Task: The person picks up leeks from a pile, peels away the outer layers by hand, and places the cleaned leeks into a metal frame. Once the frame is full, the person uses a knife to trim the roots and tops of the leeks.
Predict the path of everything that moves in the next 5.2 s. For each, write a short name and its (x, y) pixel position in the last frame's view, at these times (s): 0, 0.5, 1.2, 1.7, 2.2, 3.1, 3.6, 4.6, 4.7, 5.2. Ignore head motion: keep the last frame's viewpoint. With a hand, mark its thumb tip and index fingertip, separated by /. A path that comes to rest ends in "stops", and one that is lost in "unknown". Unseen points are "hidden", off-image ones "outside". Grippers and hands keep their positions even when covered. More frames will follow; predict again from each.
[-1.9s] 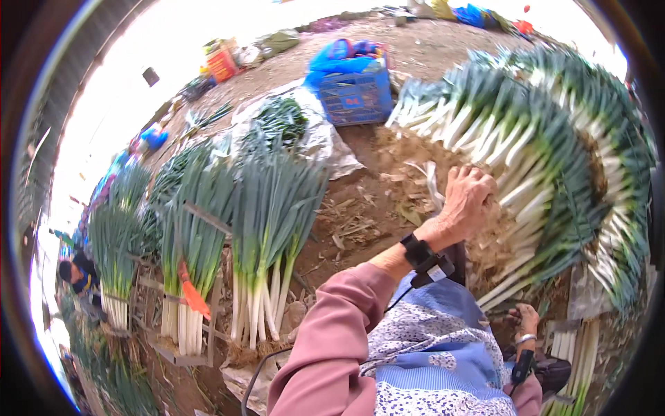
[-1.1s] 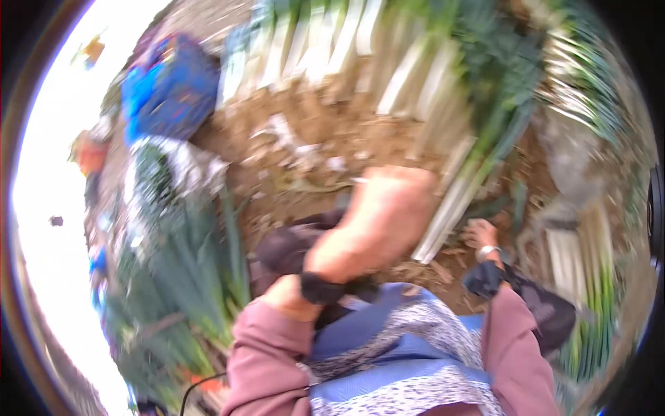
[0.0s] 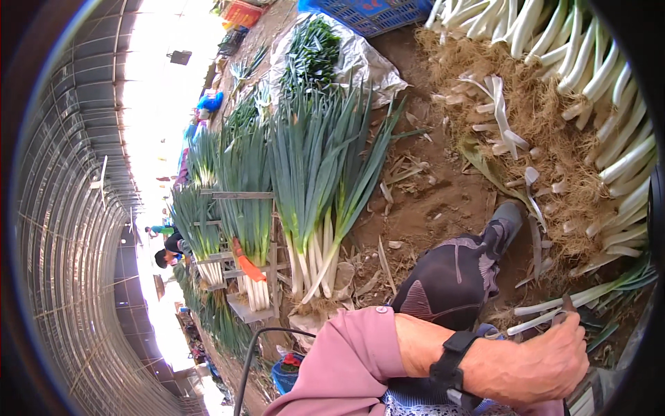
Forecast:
pair of leeks: (587, 297) (616, 337) (545, 406) (520, 407) (516, 415) outside outside outside outside outside
single long leek: (340, 234) (340, 234) (359, 229) (305, 228) (295, 249) stops
left hand: (557, 375)/(569, 352) (372, 195)/(371, 187) (354, 254)/(348, 244) (313, 249)/(301, 242) (350, 243)/(346, 226) (554, 312)/(555, 297) (407, 352)/(415, 350) (369, 373)/(371, 349) (367, 372)/(369, 347) (346, 328)/(344, 315)
right hand: (566, 287)/(567, 285) (627, 324)/(625, 311) (592, 363)/(601, 343) (575, 346)/(588, 322) (534, 302)/(546, 272) (546, 325)/(558, 289) (621, 307)/(635, 290) (350, 386)/(358, 340) (357, 383)/(364, 337) (552, 379)/(551, 319)

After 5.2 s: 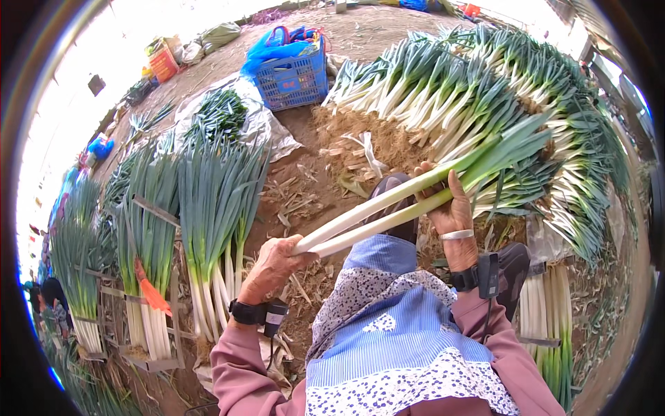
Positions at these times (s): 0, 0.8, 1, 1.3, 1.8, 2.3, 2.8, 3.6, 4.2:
pair of leeks: (421, 194) (490, 206) (525, 206) (575, 277) (557, 347) (547, 340) (546, 335) (549, 338) (541, 337)
left hand: (314, 255)/(306, 250) (375, 267)/(369, 253) (405, 261)/(403, 248) (469, 263)/(473, 251) (551, 281)/(559, 273) (557, 259)/(563, 256) (485, 222)/(487, 220) (532, 303)/(540, 295) (530, 297)/(534, 289)
right hand: (454, 170)/(434, 166) (511, 187)/(498, 184) (553, 201)/(534, 190) (625, 313)/(624, 294) outside (541, 353)/(548, 348) (539, 347)/(544, 341) (544, 350)/(549, 344) (523, 360)/(540, 339)

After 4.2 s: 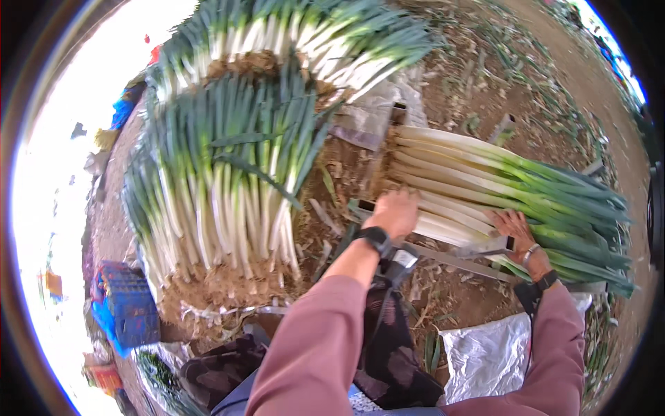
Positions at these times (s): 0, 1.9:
left hand: (418, 215)/(413, 195) (231, 365)/(217, 339)
right hand: (503, 246)/(490, 211) (275, 227)/(282, 219)

